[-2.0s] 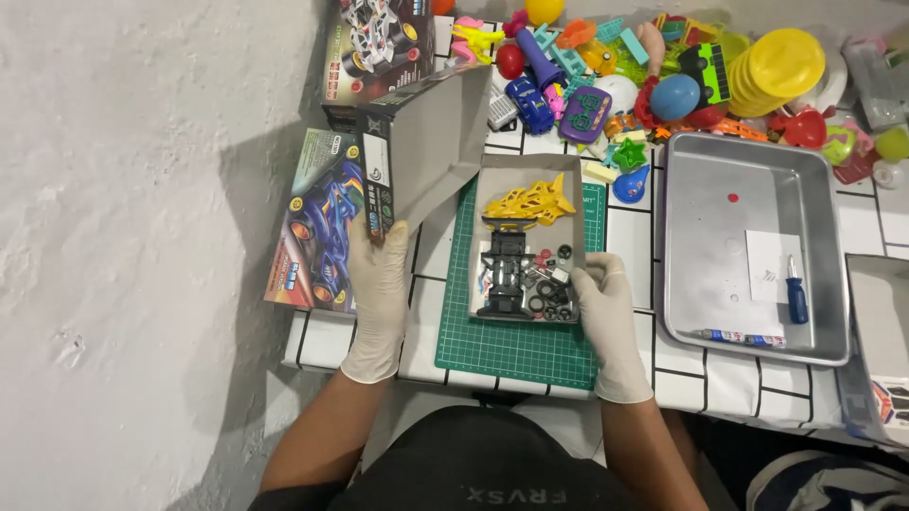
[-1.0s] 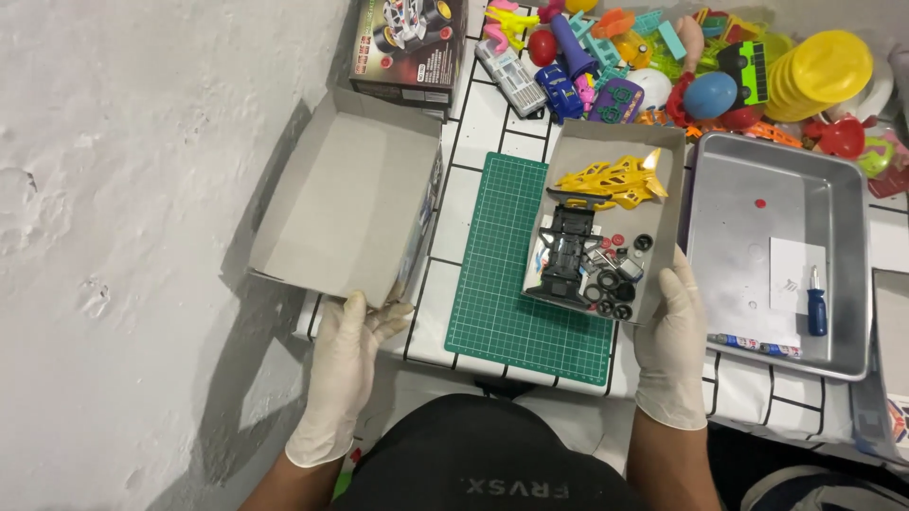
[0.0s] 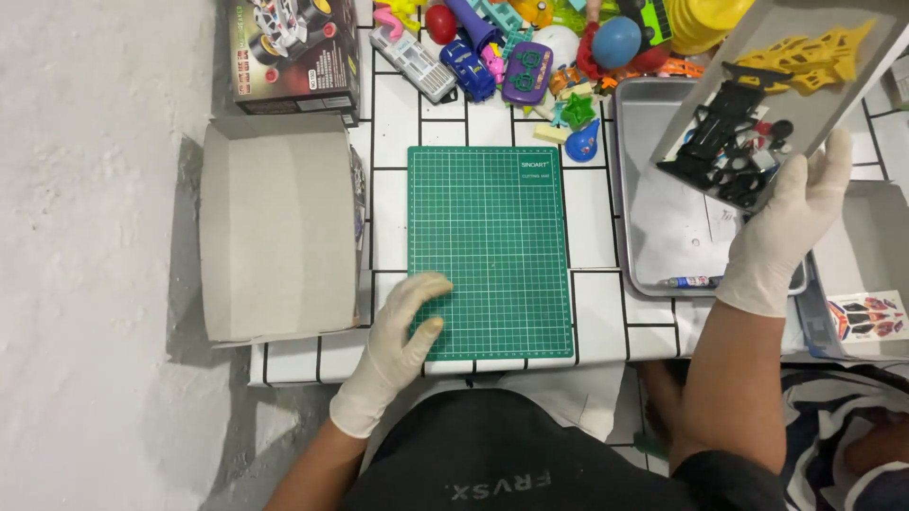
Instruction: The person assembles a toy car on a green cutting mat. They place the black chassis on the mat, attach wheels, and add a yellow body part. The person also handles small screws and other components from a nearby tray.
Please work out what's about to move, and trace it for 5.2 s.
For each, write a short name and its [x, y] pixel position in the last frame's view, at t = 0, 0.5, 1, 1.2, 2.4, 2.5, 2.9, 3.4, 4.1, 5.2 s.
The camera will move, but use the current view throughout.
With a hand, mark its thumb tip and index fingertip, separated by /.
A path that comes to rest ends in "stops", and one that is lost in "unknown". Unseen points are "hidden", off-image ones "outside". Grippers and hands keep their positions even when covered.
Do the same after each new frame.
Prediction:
cardboard box base: [774, 92] [778, 92] [781, 91] [778, 91] [808, 114] [783, 115] [601, 140] [297, 200] [260, 220] [274, 218]
black car chassis: [721, 125] [730, 122] [736, 117] [692, 138] [643, 156] stops
yellow car body shell: [810, 60] [801, 53] [780, 72] [708, 126] [692, 135] stops
car sticker sheet: [689, 135] hidden hidden hidden [676, 155] stops
left hand: [437, 321]/[450, 287] [421, 285]/[430, 260] [418, 283]/[424, 255] [418, 282]/[424, 254] [435, 297]/[443, 266] [436, 296]/[442, 265] [453, 340]/[449, 300] [271, 348]/[159, 309] [204, 330]/[164, 287] [213, 361]/[172, 318]
right hand: [798, 160]/[844, 134] [784, 151]/[838, 124] [774, 151]/[837, 112] [763, 151]/[826, 105] [838, 157]/[891, 146] [822, 176]/[877, 148] [654, 213]/[665, 173] [405, 350]/[385, 213] [337, 321]/[334, 240] [363, 322]/[349, 257]

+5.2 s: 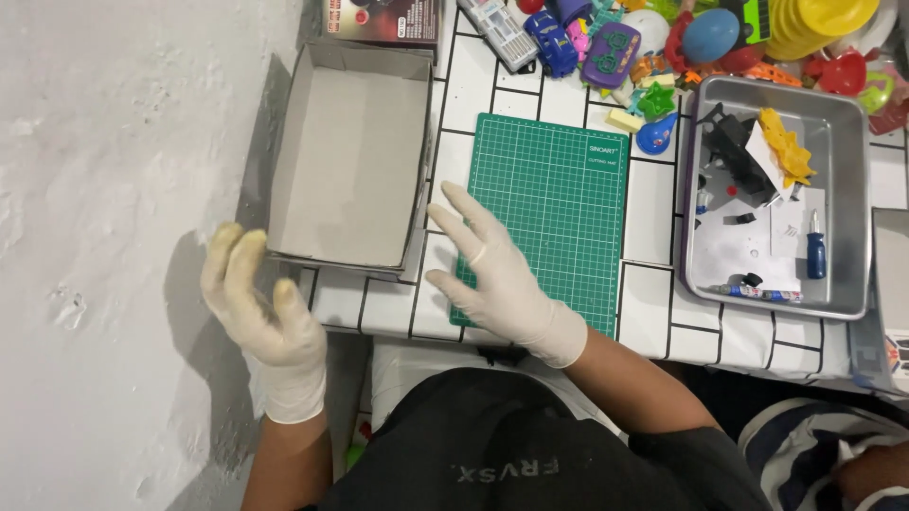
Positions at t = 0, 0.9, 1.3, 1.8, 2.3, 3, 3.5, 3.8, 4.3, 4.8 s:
black car chassis: [736, 153] [746, 124] [815, 113] [721, 156] [562, 203] [563, 215] [563, 217] [569, 203] stops
flat black plastic strip: hidden hidden hidden [656, 186] [660, 202] [632, 213] [724, 144] [709, 145] stops
left hand: [294, 282]/[257, 236] [509, 273]/[508, 240] [510, 272]/[508, 241] [549, 279]/[549, 247] [544, 223]/[520, 181] [544, 229]/[543, 209] [537, 289]/[540, 219] [545, 288]/[537, 209] [545, 287]/[538, 213] [540, 270]/[536, 204]
right hand: [428, 273]/[430, 205] [743, 138]/[761, 129] [847, 115]/[857, 98] [732, 194]/[750, 165] [533, 295]/[546, 248] [632, 225]/[632, 208] [732, 162]/[723, 136] [758, 173]/[743, 154] [711, 162]/[713, 170] [616, 241]/[613, 241]

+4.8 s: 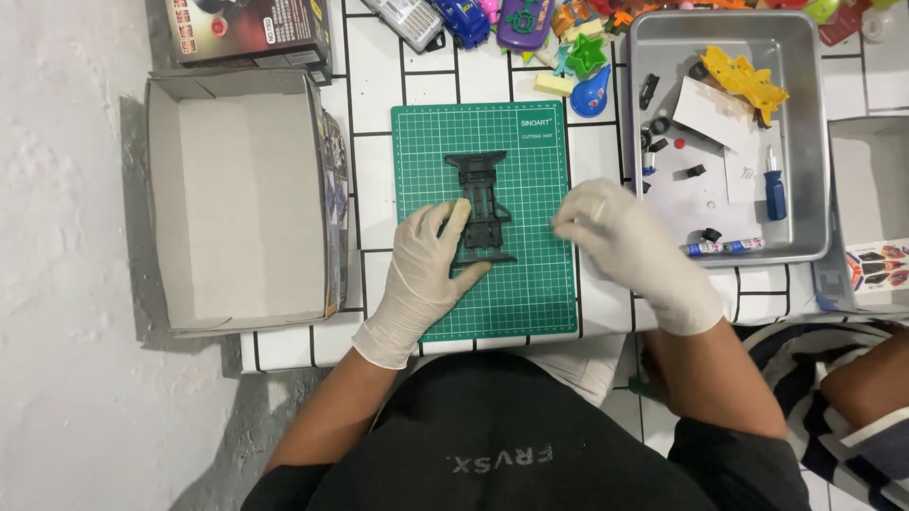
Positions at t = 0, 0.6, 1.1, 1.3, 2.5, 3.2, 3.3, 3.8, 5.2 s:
car sticker sheet: [712, 114] [712, 114] [705, 95] [732, 87] [692, 74] stops
thin metal axle: hidden hidden hidden hidden [720, 156] [723, 156] [728, 158] [576, 266] [466, 278]
left hand: [488, 266]/[468, 198] [488, 263]/[470, 204] [489, 262]/[470, 211] [489, 263]/[470, 211] [489, 262]/[469, 211] [488, 261]/[469, 211] [488, 262]/[471, 211] [553, 284]/[540, 246] [484, 278]/[479, 274]
right hand: [557, 228]/[554, 229] [548, 249]/[545, 239] [718, 123]/[714, 116] [786, 91]/[760, 92] [749, 128]/[772, 122] [733, 162]/[741, 162] [738, 162]/[742, 153] [571, 270]/[573, 268] [473, 315]/[457, 242]

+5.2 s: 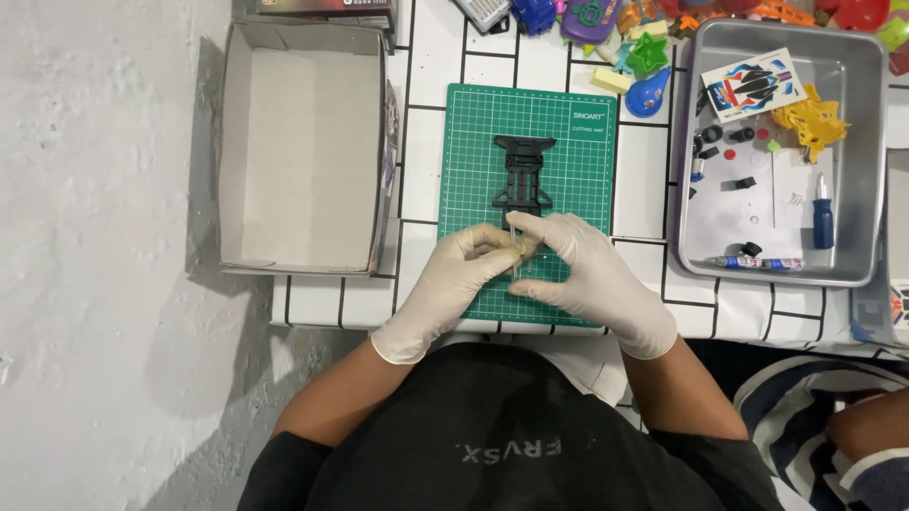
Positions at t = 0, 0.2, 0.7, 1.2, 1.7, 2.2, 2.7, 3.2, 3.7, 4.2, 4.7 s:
thin metal axle: [513, 250] [494, 252] [469, 243] [453, 238] [454, 239] [455, 238] [455, 238] [459, 239] stops
left hand: [531, 251]/[527, 246] [510, 250]/[506, 244] [460, 247]/[452, 222] [444, 261]/[447, 242] [449, 259]/[450, 237] [449, 260]/[451, 237] [451, 260]/[453, 237] [451, 261]/[455, 237] [456, 251]/[455, 233] [450, 235]/[453, 216] [451, 234]/[454, 216]
right hand: [511, 289]/[506, 215] [499, 293]/[487, 218] [479, 269]/[461, 215] [469, 265]/[444, 216] [469, 266]/[440, 213] [468, 265]/[448, 218] [467, 267]/[446, 218] [466, 272]/[452, 221] [743, 146]/[725, 129] [703, 129]/[695, 130] [715, 140]/[705, 151]

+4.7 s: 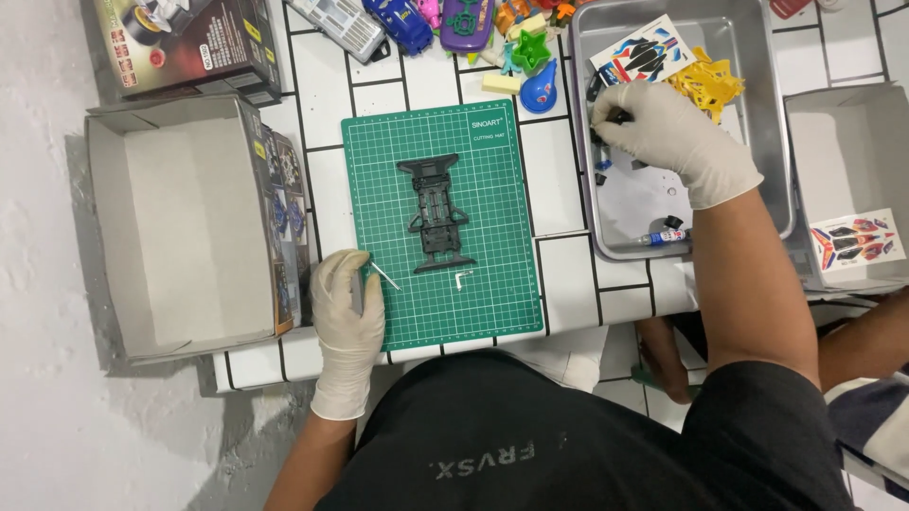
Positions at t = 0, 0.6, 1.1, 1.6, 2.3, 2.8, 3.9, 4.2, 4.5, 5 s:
small silver and blue motor: [602, 158] [602, 158] [602, 158] [602, 158] [602, 158] [602, 158] [622, 169] [643, 175] [663, 168] [520, 248]
right hand: [607, 127]/[601, 139] [637, 135]/[628, 141] [607, 133]/[600, 129] [617, 133]/[597, 137] [454, 280]/[454, 282] [471, 273]/[467, 276] [630, 167]/[624, 161] [655, 172]/[638, 167] [669, 165]/[664, 153] [526, 258]/[512, 241]

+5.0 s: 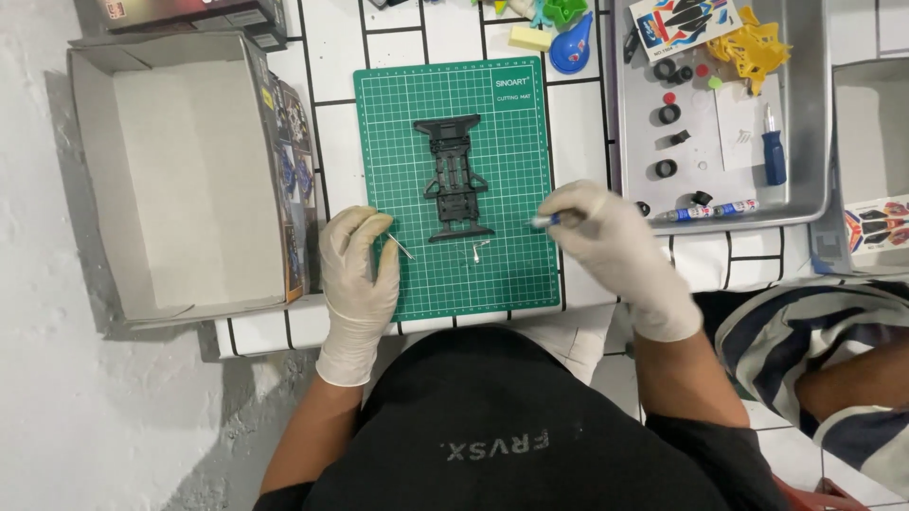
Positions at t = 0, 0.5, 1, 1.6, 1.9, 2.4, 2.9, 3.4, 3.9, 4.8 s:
small silver and blue motor: [547, 220] [508, 229] stops
small black plastic clip: [677, 138] [677, 138] [677, 138] [729, 185] [710, 188] [648, 203] [587, 100] [513, 80] [541, 58] [561, 71]
black toy wheel: [642, 209] [642, 209] [642, 209] [642, 209] [642, 209] [642, 210] [603, 94] [510, 81] [527, 61] [519, 70]
right hand: [552, 231]/[538, 212] [509, 240]/[500, 220] [707, 142]/[711, 113] [720, 192]/[709, 184] [712, 198]/[693, 191] [642, 215]/[634, 201] [581, 114]/[568, 105] [512, 87]/[495, 75] [528, 71]/[521, 67] [550, 84]/[534, 63]

